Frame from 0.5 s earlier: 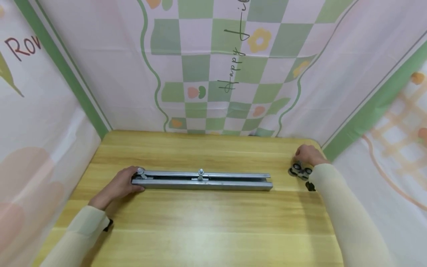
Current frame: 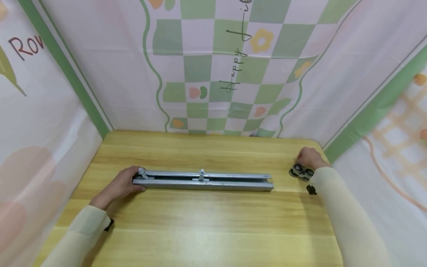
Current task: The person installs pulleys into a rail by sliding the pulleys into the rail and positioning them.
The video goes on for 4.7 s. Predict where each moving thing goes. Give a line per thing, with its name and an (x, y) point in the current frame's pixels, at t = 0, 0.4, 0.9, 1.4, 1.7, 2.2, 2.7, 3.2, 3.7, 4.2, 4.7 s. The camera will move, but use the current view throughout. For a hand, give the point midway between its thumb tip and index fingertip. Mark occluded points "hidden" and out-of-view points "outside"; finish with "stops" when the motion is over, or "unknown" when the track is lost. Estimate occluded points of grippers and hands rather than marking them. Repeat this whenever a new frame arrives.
metal four-wheel pulley with bolt: (302, 172) (302, 173) (302, 174) (302, 177) (302, 179) (301, 182) (301, 182) (301, 181) (298, 182) (286, 183) (280, 184)
right hand: (307, 161) (309, 159) (311, 158) (312, 164) (313, 169) (313, 175) (311, 177) (312, 178) (308, 178) (297, 180) (290, 181)

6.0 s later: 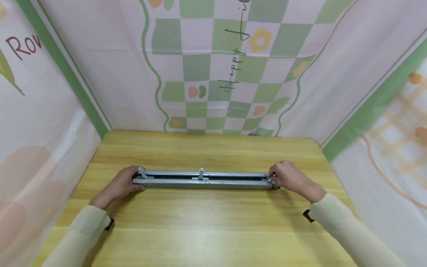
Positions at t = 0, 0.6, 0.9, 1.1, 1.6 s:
metal four-wheel pulley with bolt: (271, 181) (267, 179) (264, 178) (262, 179) hidden

